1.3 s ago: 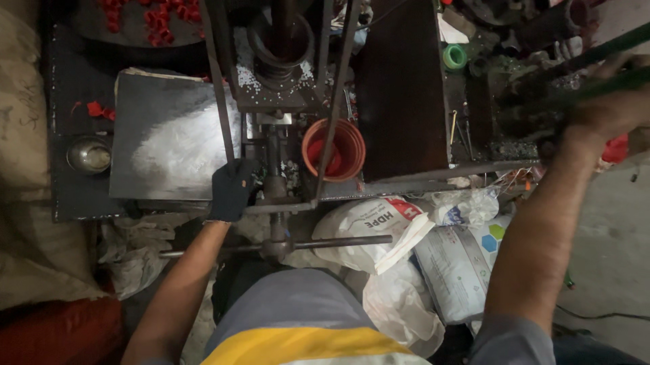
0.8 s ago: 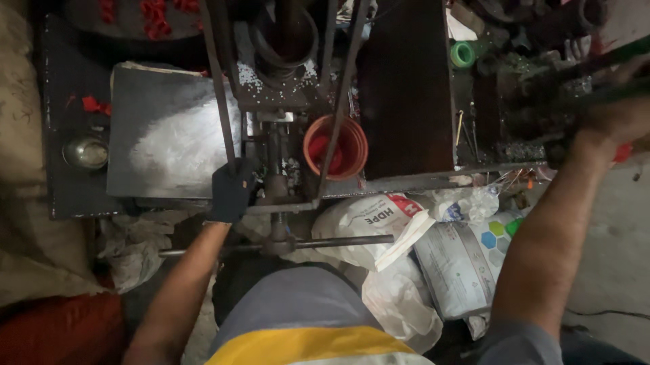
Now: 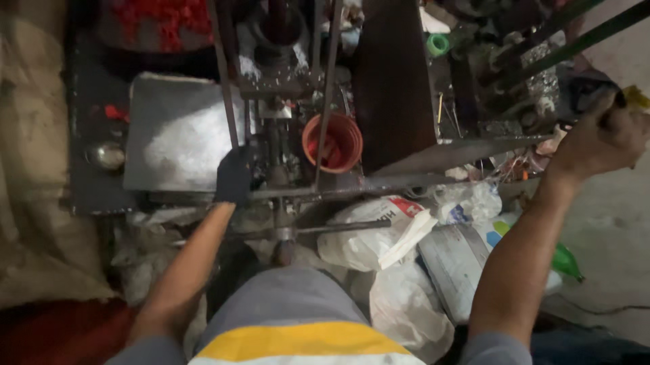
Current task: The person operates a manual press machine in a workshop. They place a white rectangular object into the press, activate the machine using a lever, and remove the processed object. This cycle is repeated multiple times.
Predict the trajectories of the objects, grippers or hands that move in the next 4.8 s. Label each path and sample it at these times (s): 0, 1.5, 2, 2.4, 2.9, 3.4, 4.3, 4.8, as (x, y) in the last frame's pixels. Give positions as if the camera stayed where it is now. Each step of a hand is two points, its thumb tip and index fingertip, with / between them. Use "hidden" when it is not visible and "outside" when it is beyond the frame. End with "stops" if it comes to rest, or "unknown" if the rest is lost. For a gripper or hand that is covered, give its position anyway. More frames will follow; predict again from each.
long steel vise handle bar: (284, 233) (291, 240) (294, 248) (296, 252) (332, 251) stops
short dark press control lever: (562, 125) (558, 109) stops
left hand: (251, 150)/(252, 150) (222, 237)/(219, 235) (226, 213)/(238, 210) (196, 184)/(204, 186) (197, 178)/(204, 182) (201, 180)/(208, 179) (247, 136)/(237, 114) (256, 122)/(243, 90)
right hand: (598, 111)/(596, 126) (408, 212)/(394, 225) (174, 264)/(172, 266) (176, 237)/(181, 237) (293, 125)/(297, 124) (265, 148)/(266, 141) (304, 128)/(307, 127) (290, 123)/(301, 116)

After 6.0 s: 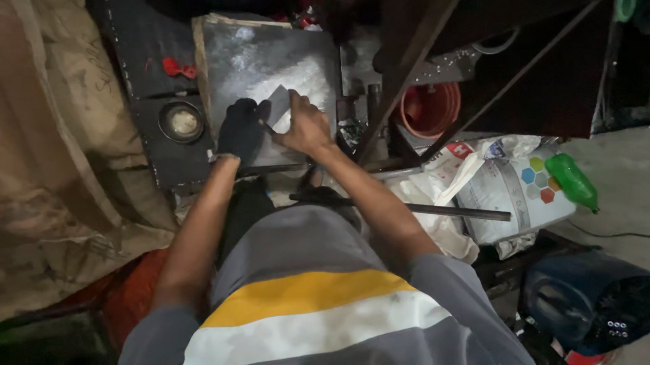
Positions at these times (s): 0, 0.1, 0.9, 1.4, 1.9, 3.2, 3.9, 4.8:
steel mold half with guide pins: (269, 105) (275, 104) (282, 105) (256, 92) (260, 104) (259, 99) stops
steel mold half with round cavity: (282, 115) (286, 116) (291, 117) (273, 116) (299, 140) stops
left hand: (261, 115)/(251, 111) (269, 114)/(259, 113) (292, 122)/(269, 89) (270, 78)/(249, 77) (264, 73)/(248, 78) (306, 157)/(291, 129) stops
right hand: (277, 138)/(294, 92) (275, 137)/(297, 93) (275, 132)/(301, 92) (260, 132)/(293, 87) (288, 160)/(312, 120) (315, 143)/(315, 137) (306, 146)/(313, 144) (310, 144)/(307, 143)

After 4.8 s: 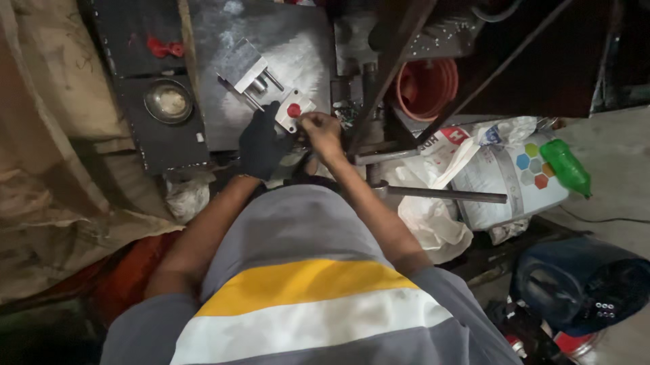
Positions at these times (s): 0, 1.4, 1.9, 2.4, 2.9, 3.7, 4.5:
steel mold half with guide pins: (246, 69) (248, 72) (252, 70) (263, 68) (284, 94) (328, 34) hidden
steel mold half with round cavity: (294, 111) (293, 116) (285, 106) (277, 85) (292, 113) (336, 55) hidden
left hand: (296, 136)/(276, 102) (245, 62)/(233, 34) (247, 56)/(242, 33) (281, 100)/(237, 36) (291, 123)/(274, 64) (344, 72)/(310, 16) (369, 56)/(361, 27)
right hand: (302, 120)/(299, 120) (283, 134)/(314, 99) (272, 121)/(301, 79) (281, 126)/(297, 93) (399, 124)/(403, 116) (393, 117)/(398, 110) (393, 118)/(397, 113)

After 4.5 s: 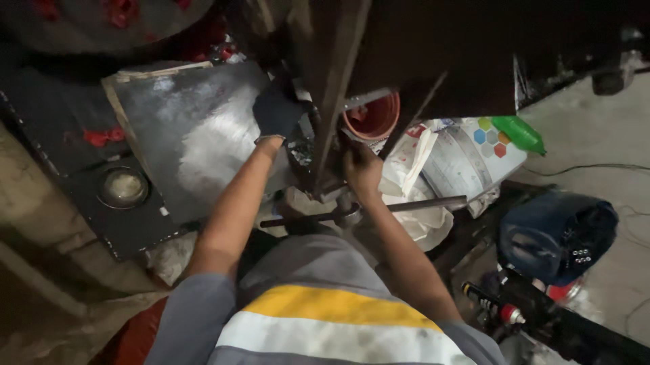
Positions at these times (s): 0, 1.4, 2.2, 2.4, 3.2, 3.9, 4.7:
short dark press control lever: hidden hidden hidden hidden hidden (607, 71) (592, 65)
left hand: (310, 101)/(295, 76) (297, 226)/(290, 203) (275, 258)/(268, 246) (268, 251)/(265, 236) (314, 155)/(314, 152) (320, 150)/(325, 157) (321, 151)/(324, 153)
right hand: (350, 150)/(352, 144) (463, 206)/(452, 193) (421, 157)/(430, 171) (419, 156)/(427, 163) outside outside outside

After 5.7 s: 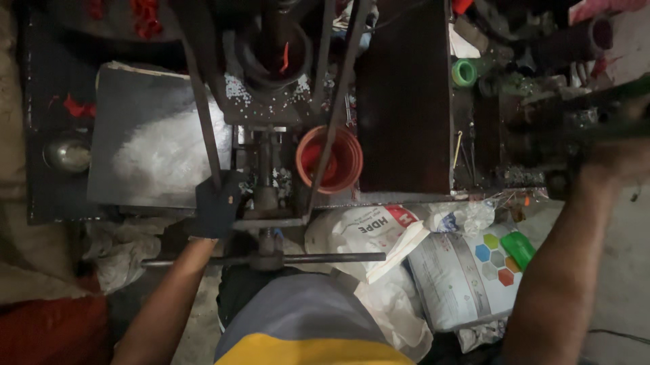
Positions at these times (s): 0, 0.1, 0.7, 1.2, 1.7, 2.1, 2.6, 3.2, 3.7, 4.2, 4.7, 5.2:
short dark press control lever: (564, 184) (565, 186) (577, 196) (592, 208) (596, 203) (606, 206) (626, 212) stops
left hand: (236, 177)/(242, 183) (238, 175)/(241, 187) (239, 175)/(239, 186) (238, 178)/(237, 180) (237, 176)/(240, 181) (242, 172)/(243, 181) (241, 169)/(243, 182) (242, 173)/(243, 181) (241, 174)/(245, 174) (240, 169)/(242, 183) (242, 185)/(249, 169) (243, 171)/(245, 180)
right hand: (645, 101)/(638, 106) (641, 102)/(636, 108) (633, 123)/(637, 128) (639, 205)/(629, 224) (640, 202)/(632, 210) outside/(646, 208) (352, 149)/(356, 116) (300, 104)/(290, 63) (298, 96)/(297, 72) (298, 84)/(288, 65) (293, 93)/(289, 58) (387, 162)/(389, 147)

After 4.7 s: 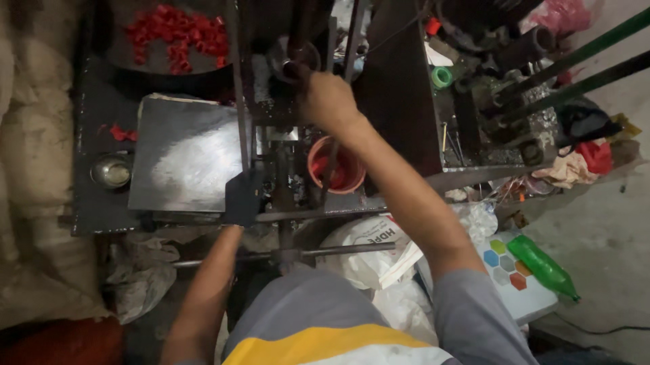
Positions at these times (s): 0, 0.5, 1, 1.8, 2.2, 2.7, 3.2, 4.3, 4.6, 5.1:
short dark press control lever: (571, 142) (571, 142) (543, 159) (535, 163) (543, 154) (553, 141) hidden hidden hidden hidden
left hand: (262, 176)/(265, 165) (259, 170)/(261, 179) (261, 172)/(259, 184) (258, 170)/(263, 180) (251, 181)/(248, 178) (228, 261)/(226, 244) (217, 262)/(214, 255) (199, 195)/(205, 194) (248, 148)/(236, 126) (251, 143)/(242, 122)
right hand: (303, 91)/(299, 65) (384, 132)/(384, 118) (583, 81)/(582, 81) (584, 87)/(583, 89) unknown

